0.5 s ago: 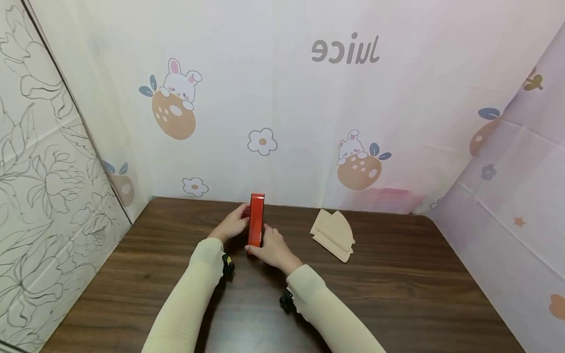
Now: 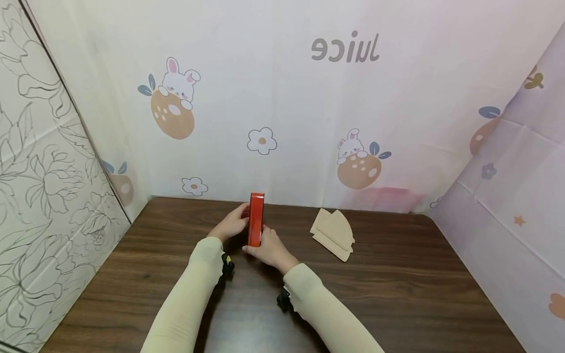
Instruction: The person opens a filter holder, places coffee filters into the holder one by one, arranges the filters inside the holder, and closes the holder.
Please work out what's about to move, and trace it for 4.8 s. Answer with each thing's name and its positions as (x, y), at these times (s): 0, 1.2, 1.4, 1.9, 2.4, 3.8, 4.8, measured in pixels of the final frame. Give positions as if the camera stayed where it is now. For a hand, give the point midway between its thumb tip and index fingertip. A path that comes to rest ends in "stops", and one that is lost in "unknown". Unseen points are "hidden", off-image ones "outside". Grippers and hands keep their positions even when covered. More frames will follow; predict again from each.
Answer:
orange filter holder with translucent lid: (256, 222) (259, 222) (258, 222) (258, 224) (259, 227) (267, 237) (272, 247)
left hand: (260, 212) (261, 213) (261, 213) (260, 214) (260, 216) (265, 227) (268, 242)
right hand: (257, 240) (260, 243) (259, 243) (259, 248) (260, 250) (276, 259) (289, 266)

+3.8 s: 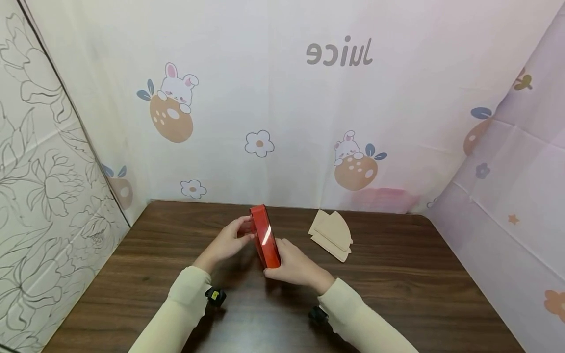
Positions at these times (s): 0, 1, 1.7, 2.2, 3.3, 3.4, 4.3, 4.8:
orange filter holder with translucent lid: (265, 238) (270, 248) (272, 253) (273, 255) (277, 258) (277, 259) (279, 265) (280, 267)
left hand: (263, 228) (266, 243) (268, 249) (266, 252) (270, 260) (271, 262) (272, 267) (272, 269)
right hand: (274, 259) (287, 266) (293, 270) (294, 270) (302, 268) (303, 268) (304, 275) (305, 277)

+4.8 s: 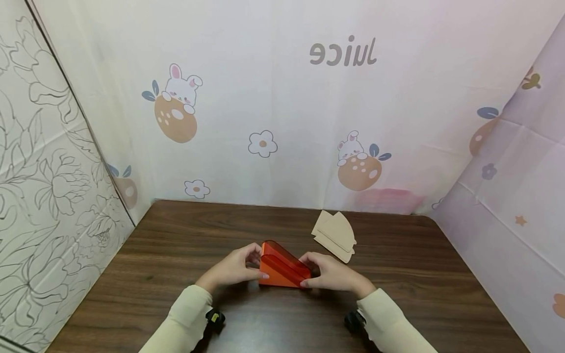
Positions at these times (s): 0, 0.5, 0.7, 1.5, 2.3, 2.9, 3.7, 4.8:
right hand: (307, 277) (308, 278) (308, 278) (308, 278) (305, 268) (289, 260) (271, 255) (275, 254)

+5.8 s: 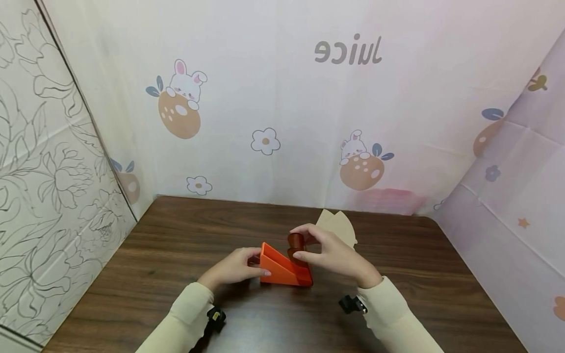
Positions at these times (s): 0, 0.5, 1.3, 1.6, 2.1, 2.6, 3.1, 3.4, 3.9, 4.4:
right hand: (301, 247) (319, 247) (340, 251) (347, 253) (356, 257) (360, 261) (359, 260) (361, 259) (366, 253) (368, 240)

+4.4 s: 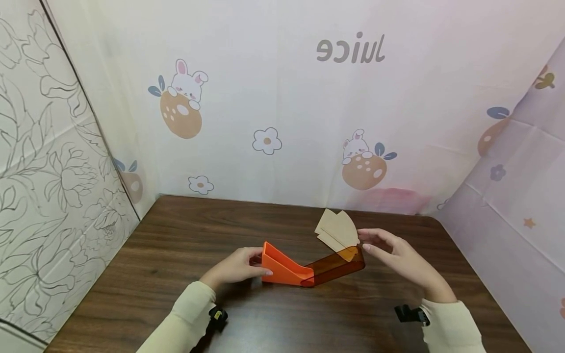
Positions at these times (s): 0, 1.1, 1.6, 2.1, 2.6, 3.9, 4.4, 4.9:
right hand: (371, 240) (363, 232) (361, 230) (361, 229) (361, 226) (359, 229) (359, 232) (361, 228)

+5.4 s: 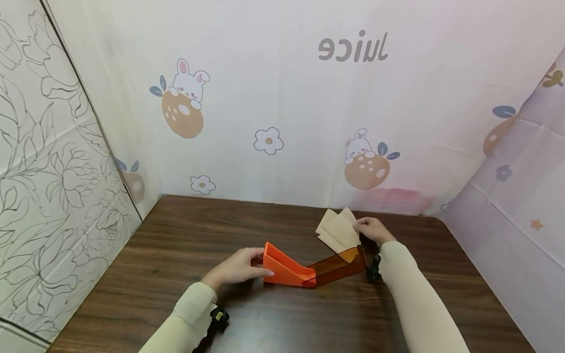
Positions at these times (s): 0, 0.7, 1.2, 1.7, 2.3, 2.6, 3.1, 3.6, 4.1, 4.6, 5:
brown paper coffee filter: (343, 227) (343, 226) (344, 225) (342, 223) (335, 222) (334, 223) (328, 225) (320, 229) (310, 235) (304, 242) (300, 249)
right hand: (365, 226) (366, 222) (366, 219) (366, 216) (360, 215) (357, 215) (353, 215) (346, 218) (335, 226) (326, 234) (319, 240)

